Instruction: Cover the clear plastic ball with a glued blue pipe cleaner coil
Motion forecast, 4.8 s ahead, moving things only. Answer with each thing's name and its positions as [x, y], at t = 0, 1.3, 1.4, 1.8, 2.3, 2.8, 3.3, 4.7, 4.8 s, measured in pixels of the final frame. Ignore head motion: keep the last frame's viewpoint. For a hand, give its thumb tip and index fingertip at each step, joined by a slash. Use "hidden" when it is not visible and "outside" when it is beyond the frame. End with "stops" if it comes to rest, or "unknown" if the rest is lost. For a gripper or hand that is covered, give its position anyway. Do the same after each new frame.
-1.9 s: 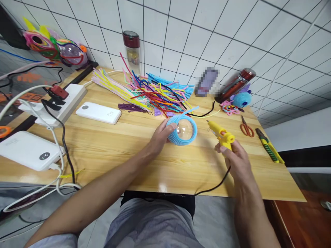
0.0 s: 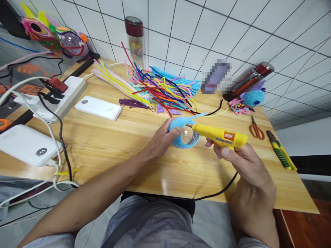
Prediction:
clear plastic ball wrapped in blue pipe cleaner: [184, 133] [185, 134] [184, 134] [185, 134] [184, 133] [183, 131] [179, 126] [183, 133] [183, 133]
yellow hot glue gun: [220, 136] [222, 137] [221, 137] [221, 136] [223, 137] [249, 140] [206, 141] stops
left hand: [182, 127]/[182, 120] [183, 128]/[182, 121] [183, 128]/[182, 121] [183, 128]/[182, 122] [183, 128]/[182, 120] [181, 126]/[180, 119] [177, 121]/[175, 114] [185, 133]/[180, 119] [186, 133]/[180, 120]
right hand: [220, 149]/[210, 143] [222, 149]/[211, 143] [221, 148]/[210, 144] [220, 148]/[211, 145] [222, 148]/[213, 147] [249, 152]/[229, 140] [206, 149]/[206, 141] [196, 134]/[191, 133] [196, 134]/[191, 133]

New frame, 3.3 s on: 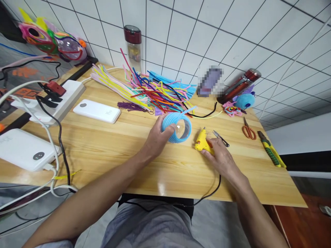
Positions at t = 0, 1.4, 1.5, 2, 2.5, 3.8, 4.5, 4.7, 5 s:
clear plastic ball wrapped in blue pipe cleaner: [177, 128] [181, 134] [181, 134] [179, 136] stops
left hand: [175, 123]/[173, 116] [183, 135]/[178, 121] [184, 134]/[177, 122] [183, 135]/[176, 123] [183, 136]/[176, 125] [183, 132]/[178, 126] [181, 132]/[177, 128] [182, 129]/[179, 128] [182, 132]/[177, 127]
right hand: [202, 149]/[203, 142] [193, 135]/[188, 134] [193, 135]/[188, 134] [191, 138]/[186, 134] [191, 138]/[186, 135] [190, 140]/[184, 138] [189, 141]/[183, 139] [189, 140]/[184, 138] [190, 139]/[184, 136]

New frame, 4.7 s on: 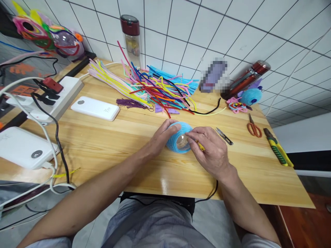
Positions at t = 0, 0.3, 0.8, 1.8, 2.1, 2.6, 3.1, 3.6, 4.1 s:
left hand: [182, 126]/[179, 126] [182, 129]/[177, 124] [180, 125]/[176, 122] [182, 129]/[178, 125] [182, 128]/[176, 123] [182, 133]/[174, 121] [182, 135]/[176, 121] stops
right hand: [190, 138]/[184, 136] [191, 137]/[185, 134] [194, 135]/[188, 131] [194, 136]/[187, 131] [182, 142]/[186, 129] [186, 137]/[189, 128] stops

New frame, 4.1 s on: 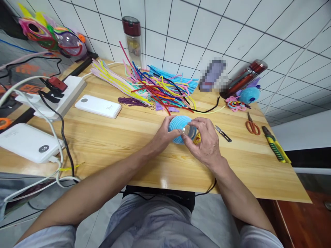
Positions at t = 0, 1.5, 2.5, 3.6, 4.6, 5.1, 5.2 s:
left hand: [182, 130]/[178, 118] [181, 130]/[174, 114] [182, 136]/[174, 114] [183, 138]/[174, 120] [185, 137]/[178, 118] stops
right hand: [184, 133]/[187, 125] [186, 133]/[186, 123] [194, 126]/[194, 129] [192, 127]/[193, 131] stops

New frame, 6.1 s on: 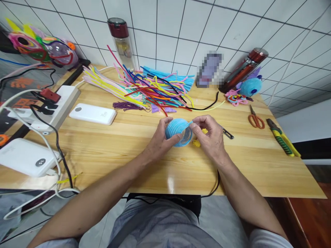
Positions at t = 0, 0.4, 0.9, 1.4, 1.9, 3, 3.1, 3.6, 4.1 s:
clear plastic ball wrapped in blue pipe cleaner: [179, 132] [179, 131] [177, 124] [175, 122] [176, 122] [176, 124] [176, 123] [173, 119] [172, 119]
yellow hot glue gun: [200, 138] [200, 138] [202, 139] [206, 140] [206, 140] [207, 139] [207, 138] [230, 127] [208, 126]
left hand: [182, 134]/[172, 120] [181, 133]/[173, 119] [176, 123]/[169, 114] [174, 121]/[169, 113] [174, 121]/[169, 114] [176, 124]/[168, 114] [177, 124]/[167, 113] [172, 119]/[167, 111] [169, 116]/[168, 110]
right hand: [191, 125]/[192, 125] [203, 123]/[204, 120] [201, 146]/[203, 133] [207, 146]/[218, 128] [238, 147]/[233, 139] [203, 148]/[211, 137] [203, 147]/[208, 136] [218, 139]/[217, 132] [201, 136]/[197, 131]

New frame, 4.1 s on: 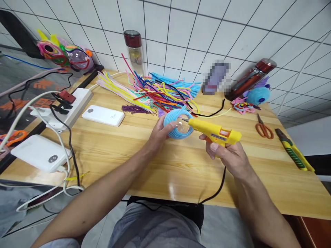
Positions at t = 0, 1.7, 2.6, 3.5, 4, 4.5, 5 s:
clear plastic ball wrapped in blue pipe cleaner: [178, 124] [182, 132] stops
yellow hot glue gun: [216, 134] [218, 135] [211, 135] [207, 135] stops
left hand: [176, 121]/[175, 115] [181, 134]/[179, 119] [178, 131]/[177, 123] [183, 131]/[175, 124] stops
right hand: [208, 143]/[203, 138] [213, 143]/[207, 145] [205, 143]/[210, 155] [201, 143]/[197, 146] stops

